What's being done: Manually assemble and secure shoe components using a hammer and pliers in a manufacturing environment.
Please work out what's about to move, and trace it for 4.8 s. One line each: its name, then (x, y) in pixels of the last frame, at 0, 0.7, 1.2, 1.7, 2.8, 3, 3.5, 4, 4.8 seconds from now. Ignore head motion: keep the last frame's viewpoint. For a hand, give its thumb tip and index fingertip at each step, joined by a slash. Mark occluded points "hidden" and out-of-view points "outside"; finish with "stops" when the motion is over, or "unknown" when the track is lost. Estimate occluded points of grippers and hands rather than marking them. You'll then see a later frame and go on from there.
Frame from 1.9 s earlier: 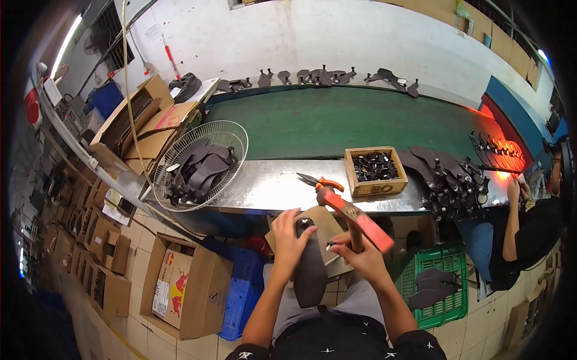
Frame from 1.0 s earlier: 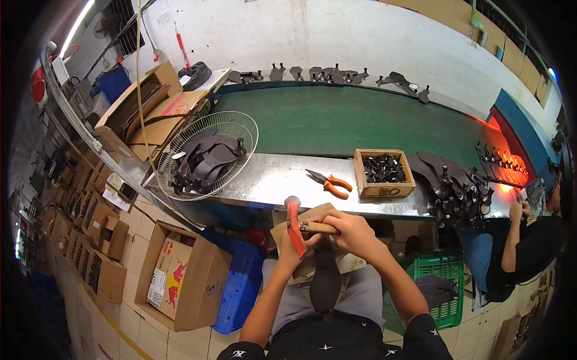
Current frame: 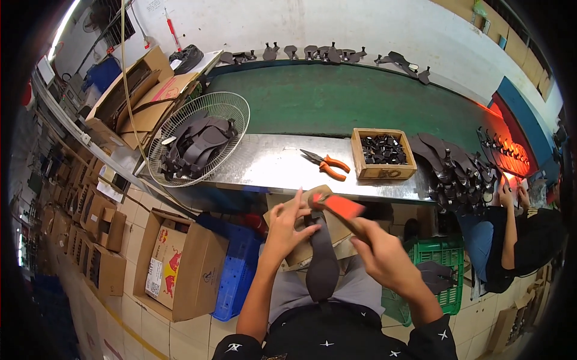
red-headed hammer with wooden handle: (352, 223) (364, 237) (326, 230) (332, 233) (332, 233) (332, 233) (332, 233) (388, 241) hidden
dark high-heel shoe sole: (322, 261) (327, 269) (333, 324) (349, 344) (183, 202) (184, 161) hidden hidden hidden
dark high-heel shoe sole: hidden hidden hidden hidden hidden (436, 150) (342, 248) (316, 236) hidden
small black heel tip: (316, 214) (322, 225) (333, 282) (364, 307) hidden hidden hidden hidden hidden
left hand: (317, 225)/(303, 194) (318, 233)/(319, 220) (335, 296)/(338, 291) (356, 321)/(366, 324) (133, 165)/(139, 157) (130, 173)/(122, 174) (339, 244)/(324, 213) (311, 184)/(298, 169) (277, 283)/(276, 281)
right hand: (354, 241)/(352, 223) (361, 252)/(364, 235) (347, 245)/(336, 225) (369, 315)/(356, 302) (468, 159)/(474, 154) (443, 143)/(454, 137) (391, 276)/(356, 230) (395, 262)/(397, 253) (382, 233)/(391, 229)

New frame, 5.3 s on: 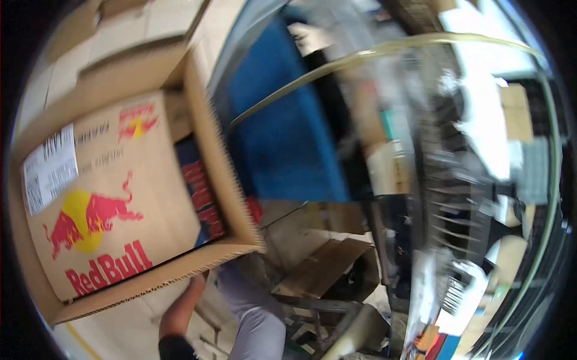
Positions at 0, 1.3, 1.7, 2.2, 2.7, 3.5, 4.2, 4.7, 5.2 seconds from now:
dark high-heel shoe sole: hidden outside outside outside outside outside (361, 359) outside outside
left hand: (209, 278)/(209, 274) (417, 320)/(420, 316) (418, 328)/(419, 325) (422, 322)/(424, 319) outside outside (410, 344)/(417, 328) outside/(399, 358) outside
right hand: (381, 340)/(383, 340) outside outside outside outside outside outside outside outside

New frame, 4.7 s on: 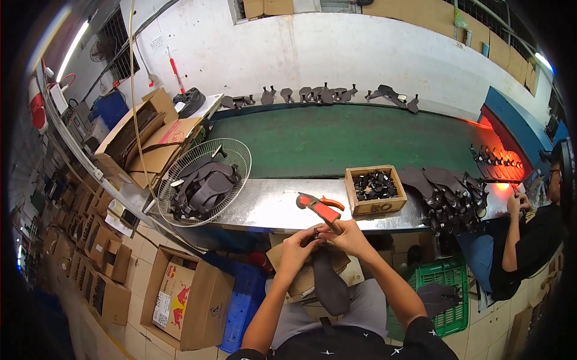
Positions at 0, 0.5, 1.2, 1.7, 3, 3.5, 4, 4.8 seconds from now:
red-headed hammer with wooden handle: (328, 220) (323, 234) (372, 240) (347, 249) (327, 267) stops
dark high-heel shoe sole: (328, 277) (331, 283) (330, 282) (334, 281) (328, 359) (231, 217) (219, 179) hidden
dark high-heel shoe sole: hidden hidden hidden hidden hidden hidden (449, 180) (304, 269)
small black heel tip: (317, 233) (319, 236) (322, 241) hidden (359, 344) hidden hidden hidden
left hand: (319, 240)/(316, 229) (320, 245)/(316, 238) (323, 249)/(312, 228) (324, 247)/(318, 232) (347, 355)/(357, 356) (212, 217)/(222, 210) (240, 197)/(234, 183) (298, 246)/(263, 216)
right hand: (321, 235)/(319, 228) (331, 239)/(325, 228) (365, 269)/(369, 242) (345, 267)/(347, 246) (361, 344)/(352, 336) (429, 212)/(433, 204) (457, 173)/(466, 174) (338, 280)/(351, 257)

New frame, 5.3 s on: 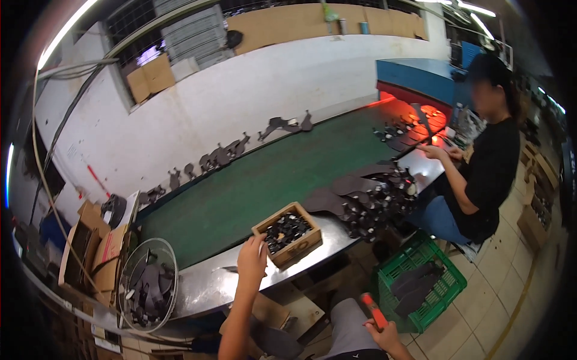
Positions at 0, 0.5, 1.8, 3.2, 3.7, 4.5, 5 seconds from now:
red-headed hammer with wooden handle: (376, 318) (359, 309) (293, 297) (255, 301) (260, 309) (278, 305) (269, 324)
dark high-heel shoe sole: (272, 339) (272, 339) (272, 339) (287, 336) (288, 338) (288, 343) outside
small black heel tip: hidden hidden (272, 320) (252, 308) (255, 311) (259, 317) (280, 356)
left hand: (269, 248)/(265, 240) (273, 229)/(267, 228) (270, 329)/(261, 320) (257, 311)/(252, 305) (257, 313)/(251, 306) (259, 322)/(251, 313) outside
right hand: (366, 329)/(366, 324) (355, 317)/(353, 309) (279, 323)/(275, 316) (257, 316)/(253, 305) (269, 325)/(264, 313) (279, 321)/(272, 309) (280, 339)/(265, 325)

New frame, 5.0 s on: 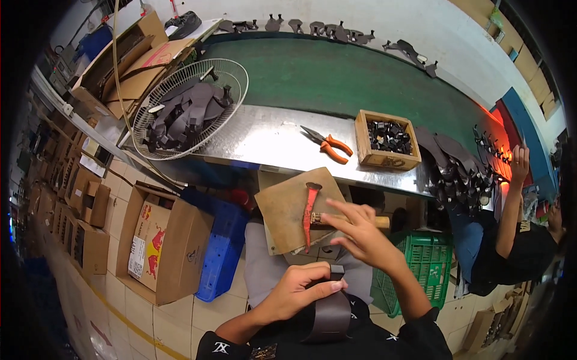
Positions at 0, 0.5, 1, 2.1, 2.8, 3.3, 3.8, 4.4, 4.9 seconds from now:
red-headed hammer with wooden handle: (326, 220) (341, 219) (341, 219) (341, 219) (341, 219) (341, 219) (341, 219) (348, 235) (383, 274)
dark high-heel shoe sole: (331, 310) (348, 325) (351, 324) (358, 260) (148, 139) (139, 120) (145, 121) stops
dark high-heel shoe sole: hidden hidden hidden hidden (498, 152) (482, 139) (355, 255) (296, 242) (318, 248)
small black heel tip: (337, 270) (358, 296) (365, 293) hidden hidden hidden hidden hidden hidden
left hand: (339, 286)/(343, 284) (357, 306)/(362, 316) (362, 307)/(363, 316) (366, 219)/(379, 199) (195, 127)/(184, 119) (175, 114)/(174, 109) (239, 139)/(230, 105) (295, 194)/(295, 180) (357, 137)/(355, 130)
right hand: (332, 244)/(328, 219) (378, 289)/(340, 299) (386, 288)/(353, 298) (407, 316)/(390, 268) (485, 155)/(486, 155) (510, 151)/(503, 155) (390, 228)/(390, 225) (364, 251)/(369, 245) (368, 281)/(364, 288)

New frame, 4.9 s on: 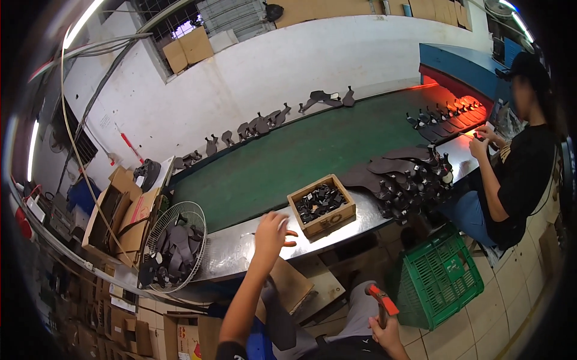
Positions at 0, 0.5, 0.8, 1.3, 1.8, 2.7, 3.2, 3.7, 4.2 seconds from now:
red-headed hammer with wooden handle: (383, 308) (376, 287) (379, 271) (331, 286) (290, 264) (270, 285) (283, 287) (301, 290) (292, 295)
dark high-heel shoe sole: (278, 319) (278, 319) (278, 319) (278, 319) (278, 315) (296, 321) stops
small black heel tip: hidden hidden (309, 201) (299, 298) (279, 280) stops
left hand: (288, 223)/(286, 218) (303, 211)/(299, 207) (306, 203)/(308, 201) (288, 304)/(288, 295) (265, 279)/(258, 272) (278, 289)/(271, 278) (281, 286)/(279, 278) (287, 294)/(249, 269) (288, 292)/(257, 268)
right hand: (371, 320)/(372, 327) (364, 295)/(363, 302) (360, 281)/(358, 278) (302, 307)/(300, 294) (286, 282)/(284, 275) (285, 290)/(277, 281) (295, 302)/(290, 285) (306, 307)/(303, 290) (295, 310)/(290, 295)

